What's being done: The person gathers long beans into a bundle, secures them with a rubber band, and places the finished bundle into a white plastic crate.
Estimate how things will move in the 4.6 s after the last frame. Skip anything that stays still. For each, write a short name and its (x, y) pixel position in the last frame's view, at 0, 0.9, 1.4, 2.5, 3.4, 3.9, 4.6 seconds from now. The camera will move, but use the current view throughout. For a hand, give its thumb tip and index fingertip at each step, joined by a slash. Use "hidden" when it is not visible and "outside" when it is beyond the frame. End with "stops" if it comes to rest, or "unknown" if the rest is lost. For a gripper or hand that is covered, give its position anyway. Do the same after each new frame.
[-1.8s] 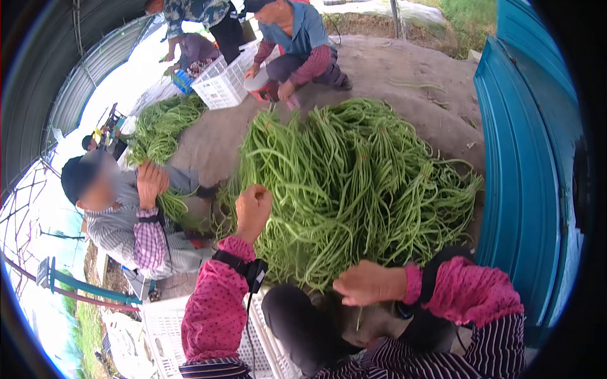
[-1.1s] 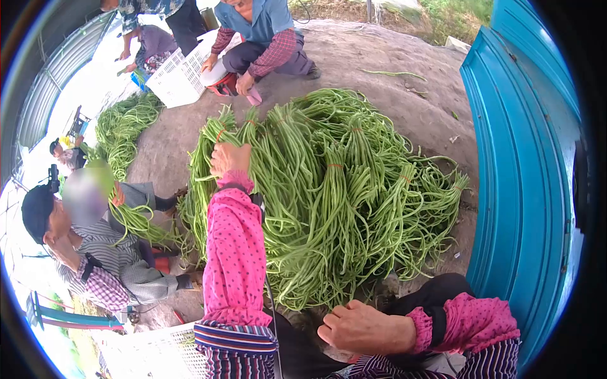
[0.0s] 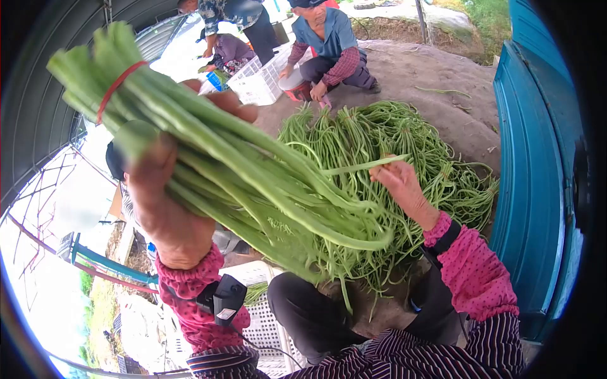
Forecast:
bundle of long green beans with red rubber band: (228, 171) (304, 222) (295, 214) (313, 208) (318, 199) (309, 208) (301, 211)
left hand: (142, 149)/(197, 79) (271, 192)/(291, 181) (250, 191)/(270, 174) (290, 181)/(306, 175) (294, 175)/(320, 168) (273, 175)/(293, 165) (256, 184)/(270, 173)
right hand: (377, 170)/(376, 172) (334, 235)/(306, 206) (344, 186)/(339, 183) (346, 182)/(353, 198) (338, 202)/(343, 200) (342, 198)/(342, 208) (363, 188)/(366, 201)

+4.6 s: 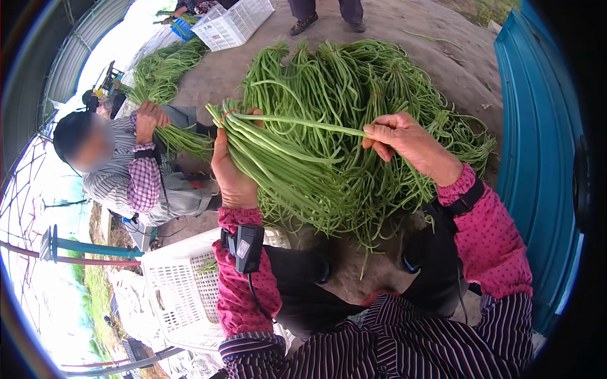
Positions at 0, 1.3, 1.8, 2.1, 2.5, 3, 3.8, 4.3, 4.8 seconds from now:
bundle of long green beans with red rubber band: (280, 163) (273, 164) (267, 163) (287, 153) (332, 144) (351, 126) (355, 138) (387, 134) (374, 133)
left hand: (218, 130)/(235, 115) (203, 137)/(212, 125) (205, 133)/(228, 117) (243, 125)/(278, 108) (321, 121)/(333, 103) (356, 141)/(349, 126) (358, 149)/(348, 138) (358, 155)/(343, 141) (371, 137)/(377, 145)
right hand: (365, 130)/(368, 147) (366, 145)/(366, 144) (378, 148)/(380, 147) (362, 149)/(363, 140) (345, 145)/(335, 130) (364, 101)/(358, 102) (361, 119)/(353, 112) (396, 98)/(363, 89) (382, 89)/(350, 97)

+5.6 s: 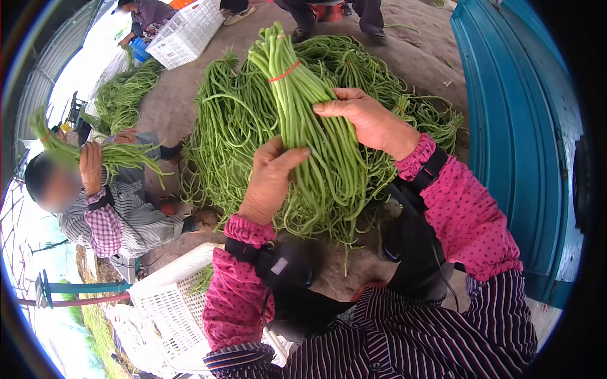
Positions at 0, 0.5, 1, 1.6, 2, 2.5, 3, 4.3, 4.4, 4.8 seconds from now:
bundle of long green beans with red rubber band: (318, 137) (318, 142) (317, 140) (319, 145) (321, 152) (304, 155) (303, 163) (303, 172) (300, 174) (322, 193)
left hand: (304, 150)/(306, 143) (294, 155)/(303, 139) (292, 149)/(299, 136) (307, 150)/(315, 138) (298, 138)/(298, 120) (263, 119)/(287, 114) (274, 124)/(296, 118) (268, 134)/(289, 138) (263, 136)/(285, 141) (302, 157)/(344, 168)
right hand: (318, 107)/(307, 103) (321, 106)/(310, 115) (320, 91)/(309, 94) (315, 99)/(312, 102) (310, 114)/(306, 118) (310, 119)/(314, 107) (307, 155)/(307, 148) (333, 124)/(337, 127) (335, 121)/(339, 123) (330, 84)/(324, 86)

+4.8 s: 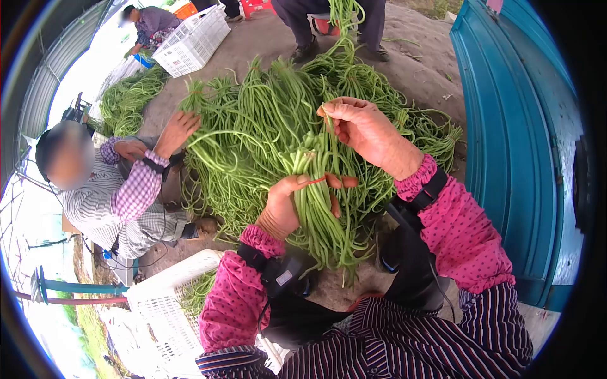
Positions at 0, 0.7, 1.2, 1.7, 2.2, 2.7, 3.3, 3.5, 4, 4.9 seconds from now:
bundle of long green beans with red rubber band: (318, 207) (306, 202) (258, 196) (290, 189) (300, 173) (313, 161) (300, 155) (289, 152) (297, 159) (302, 165)
left hand: (301, 173)/(339, 185) (278, 160)/(312, 169) (212, 157)/(247, 160) (242, 145)/(291, 146) (263, 131)/(300, 133) (271, 124)/(306, 128) (281, 122)/(276, 135) (275, 130)/(258, 133) (277, 130)/(275, 126) (273, 135)/(268, 139)
right hand: (328, 106)/(323, 107) (325, 160)/(328, 160) (364, 205)/(370, 198) (302, 166)/(306, 170) (311, 163)/(312, 162) (327, 121)/(324, 120) (327, 119)/(329, 120) (311, 129)/(313, 132) (295, 143)/(298, 144) (292, 142)/(293, 143)

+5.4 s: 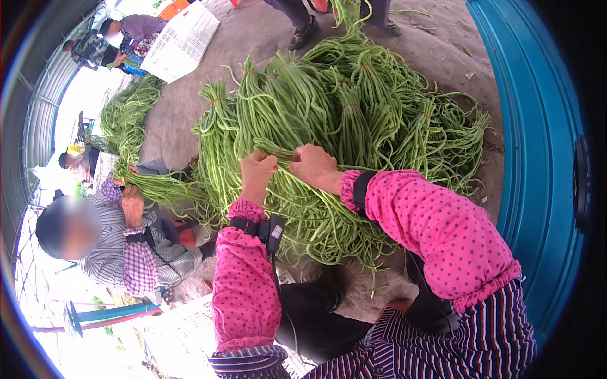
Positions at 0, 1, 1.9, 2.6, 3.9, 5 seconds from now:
bundle of long green beans with red rubber band: (313, 189) (315, 187) (308, 188) (326, 228) (259, 285) (244, 248)
left hand: (273, 157)/(273, 160) (277, 161)/(275, 159) (276, 153)/(268, 159) (316, 202)/(291, 196) (197, 257)/(234, 226) (185, 220)/(196, 205)
right hand: (294, 168)/(298, 164) (299, 177)/(305, 172) (291, 173)/(297, 165) (301, 213)/(301, 180) (274, 289)/(287, 267) (284, 233)/(289, 232)

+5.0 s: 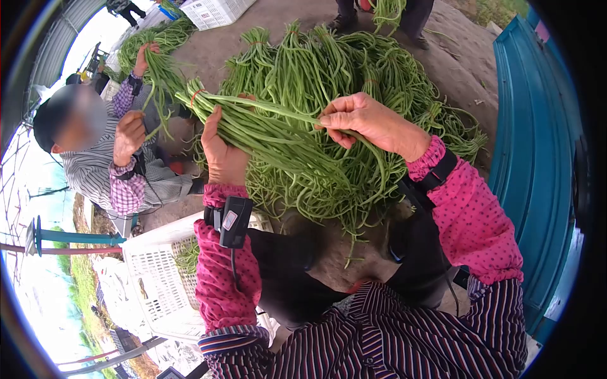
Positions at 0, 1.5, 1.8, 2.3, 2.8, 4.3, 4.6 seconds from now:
bundle of long green beans with red rubber band: (270, 142) (240, 139) (308, 139) (306, 132) (282, 130) (302, 136) (286, 129)
left hand: (215, 107)/(231, 98) (221, 116)/(240, 103) (323, 154)/(333, 123) (310, 130)/(323, 107) (254, 103)/(274, 91) (289, 112)/(299, 112) (259, 100)/(272, 96)
right hand: (323, 122)/(324, 129) (327, 143)/(330, 129) (324, 125)/(295, 108) (320, 97)/(311, 102) (314, 132)/(319, 126) (330, 216)/(339, 213) (318, 201)/(322, 211)

